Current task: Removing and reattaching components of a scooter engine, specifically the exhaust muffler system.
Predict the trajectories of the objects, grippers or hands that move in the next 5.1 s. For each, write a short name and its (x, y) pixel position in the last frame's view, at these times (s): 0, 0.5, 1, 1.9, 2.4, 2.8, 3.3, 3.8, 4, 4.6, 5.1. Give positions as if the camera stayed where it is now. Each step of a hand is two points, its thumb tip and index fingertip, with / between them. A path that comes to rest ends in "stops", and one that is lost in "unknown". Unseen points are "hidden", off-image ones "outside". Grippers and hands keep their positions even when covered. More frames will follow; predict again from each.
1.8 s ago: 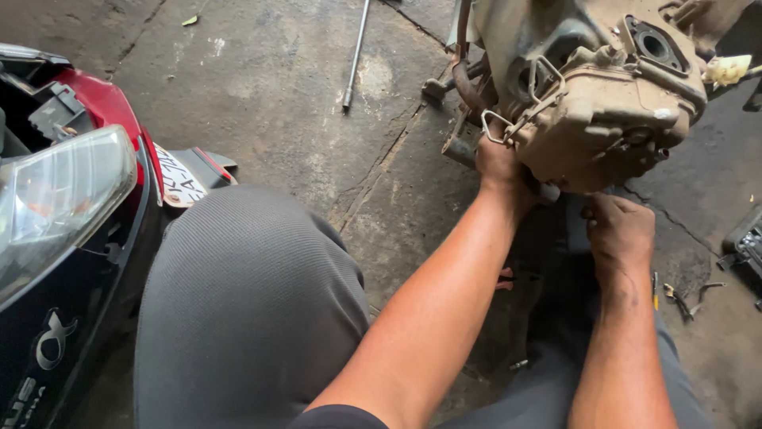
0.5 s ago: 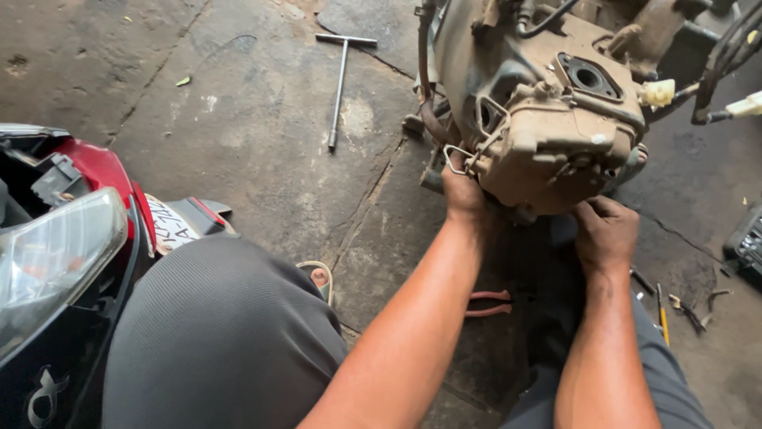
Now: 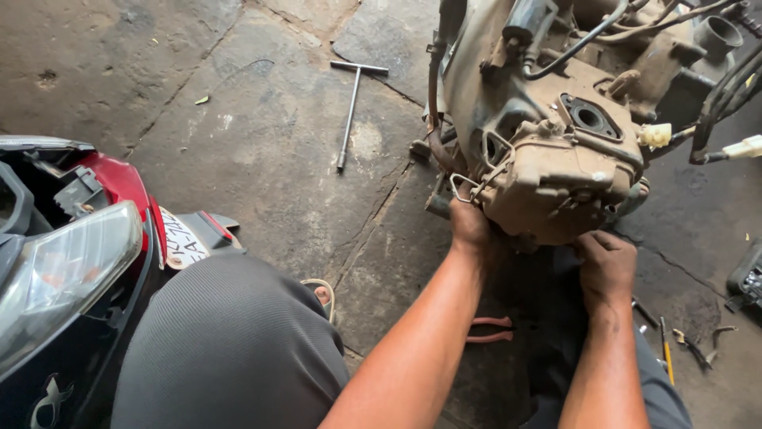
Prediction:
left hand: (474, 171)/(504, 163) (476, 167)/(507, 160) (490, 169)/(527, 161) (494, 173)/(528, 167) (488, 178)/(500, 175) (484, 175)/(495, 170) (481, 175)/(491, 173) (493, 169)/(505, 169) (491, 170)/(507, 168) (485, 173)/(499, 179) (483, 165)/(519, 164)
right hand: (580, 237)/(573, 245) (596, 219)/(596, 232) (606, 193)/(605, 199) (568, 206)/(581, 194) (564, 202)/(575, 190) (558, 208)/(574, 201) (548, 231)/(556, 237) (559, 228)/(569, 232) (588, 214)/(609, 202) (528, 251)/(527, 263) (590, 219)/(588, 224)

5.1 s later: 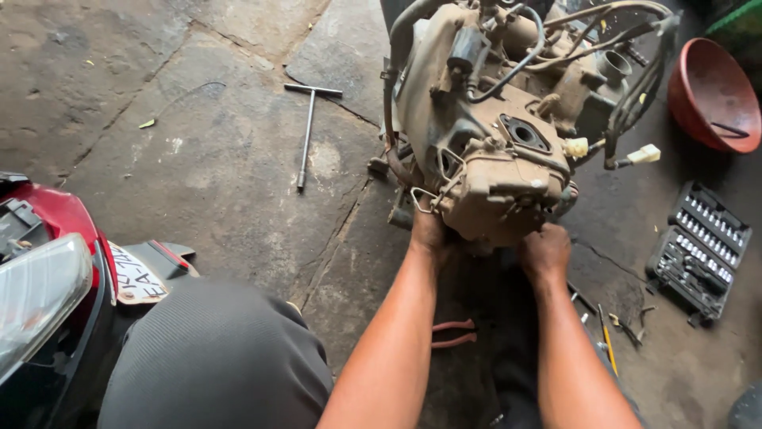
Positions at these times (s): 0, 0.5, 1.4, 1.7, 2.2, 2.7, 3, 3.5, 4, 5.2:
steel ring spanner: (489, 257) (498, 261) (502, 292) (497, 296) (500, 300) (675, 343) (450, 341) (420, 317) (394, 296) (407, 367)
left hand: (431, 180)/(463, 178) (431, 184)/(455, 180) (444, 185)/(476, 186) (458, 194)/(482, 201) (450, 198)/(467, 196) (455, 192)/(477, 191) (463, 194)/(483, 192) (457, 195)/(479, 205) (451, 190)/(488, 203) (449, 209)/(457, 208)
right hand: (528, 224)/(527, 229) (497, 256)/(491, 271) (521, 301)/(520, 325) (518, 303)/(518, 330) (520, 306)/(521, 335) (693, 372)/(686, 411) (462, 345)/(471, 348) (423, 341)/(435, 343) (425, 338)/(431, 339) (412, 309)/(408, 304)

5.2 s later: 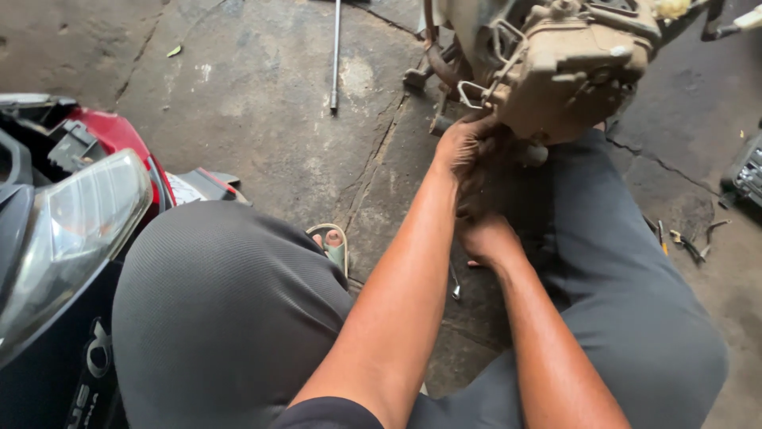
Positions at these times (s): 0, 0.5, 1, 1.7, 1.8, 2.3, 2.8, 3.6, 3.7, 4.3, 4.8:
steel ring spanner: (454, 276) hidden hidden hidden hidden (473, 212) (486, 157) (493, 161) (500, 161) (465, 184) (448, 175)
left hand: (499, 111)/(508, 109) (484, 93)/(506, 97) (489, 101)/(507, 103) (498, 85)/(515, 94) (498, 89)/(517, 105) (482, 102)/(483, 91) (482, 103)/(477, 103) (488, 101)/(488, 96) (490, 106)/(490, 97) (480, 115)/(479, 91) (484, 102)/(486, 90)
right hand: (458, 220)/(453, 217) (438, 231)/(447, 232) (450, 234)/(455, 227) (446, 246)/(453, 238) (442, 252)/(447, 244) (478, 223)/(482, 224) (489, 167)/(498, 163) (496, 180)/(513, 174) (501, 179)/(516, 178) (444, 200)/(448, 195) (431, 180)/(429, 188)

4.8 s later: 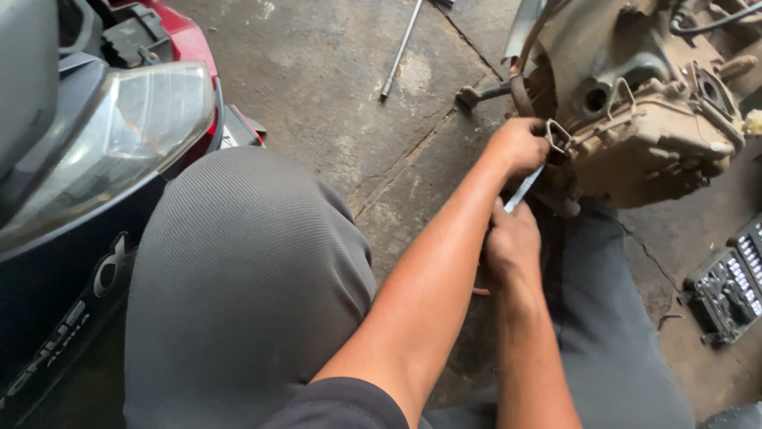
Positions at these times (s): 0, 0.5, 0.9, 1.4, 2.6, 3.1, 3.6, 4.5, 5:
steel ring spanner: (519, 195) (562, 203) (582, 194) (535, 191) (530, 244) (451, 228) (441, 225) hidden hidden
left hand: (549, 140)/(552, 130) (543, 145)/(543, 131) (555, 141)/(556, 132) (584, 133)/(584, 143) (565, 128)/(560, 141) (558, 102)/(585, 106) (563, 104)/(598, 108) (572, 114)/(615, 123) (577, 125)/(619, 141)
right hand: (492, 195)/(484, 201) (548, 213)/(549, 230) (584, 205)/(605, 195) (511, 193)/(502, 195) (507, 263)/(502, 275) (458, 297)/(458, 288) (439, 304)/(440, 293) unknown

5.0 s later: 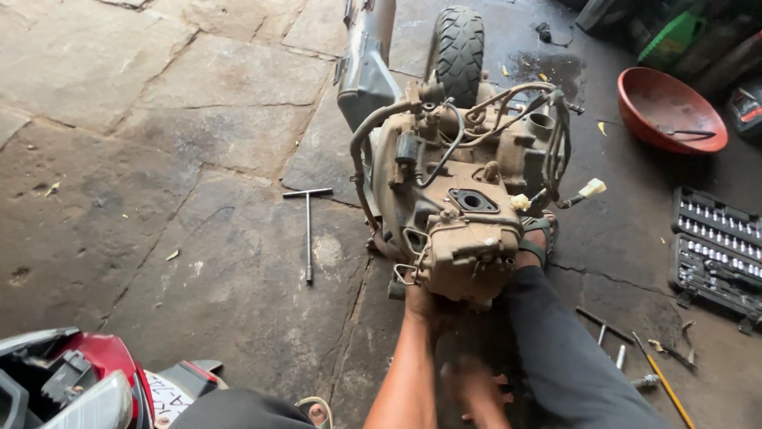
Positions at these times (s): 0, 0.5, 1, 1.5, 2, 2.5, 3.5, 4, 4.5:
left hand: (421, 253)/(459, 245) (423, 276)/(419, 268) (422, 272)/(421, 267) (429, 272)/(426, 267) (439, 267)/(411, 245) (432, 265)/(418, 250) (428, 267)/(416, 256) (424, 272)/(423, 263) (420, 266)/(417, 249)
right hand: (451, 364)/(458, 365) (499, 262)/(476, 246) (516, 278)/(482, 249) (504, 275)/(474, 245) (429, 274)/(437, 251) (477, 259)/(446, 247) (468, 260)/(448, 247) stops

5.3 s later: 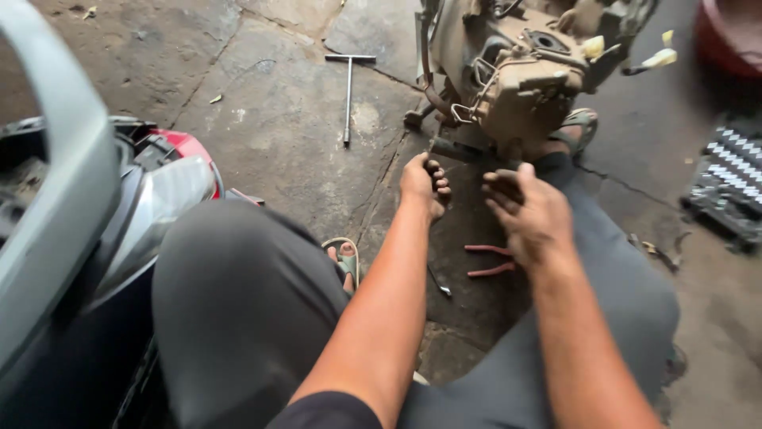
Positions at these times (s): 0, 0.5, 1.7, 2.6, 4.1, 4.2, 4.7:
T-handle socket wrench: (349, 98) (349, 98) (351, 81) outside outside outside outside
left hand: (421, 155)/(428, 167) (400, 190)/(399, 195) (359, 84)/(349, 92) outside outside outside outside
right hand: (532, 166)/(503, 172) outside/(710, 250) (480, 211)/(479, 213) outside outside outside outside

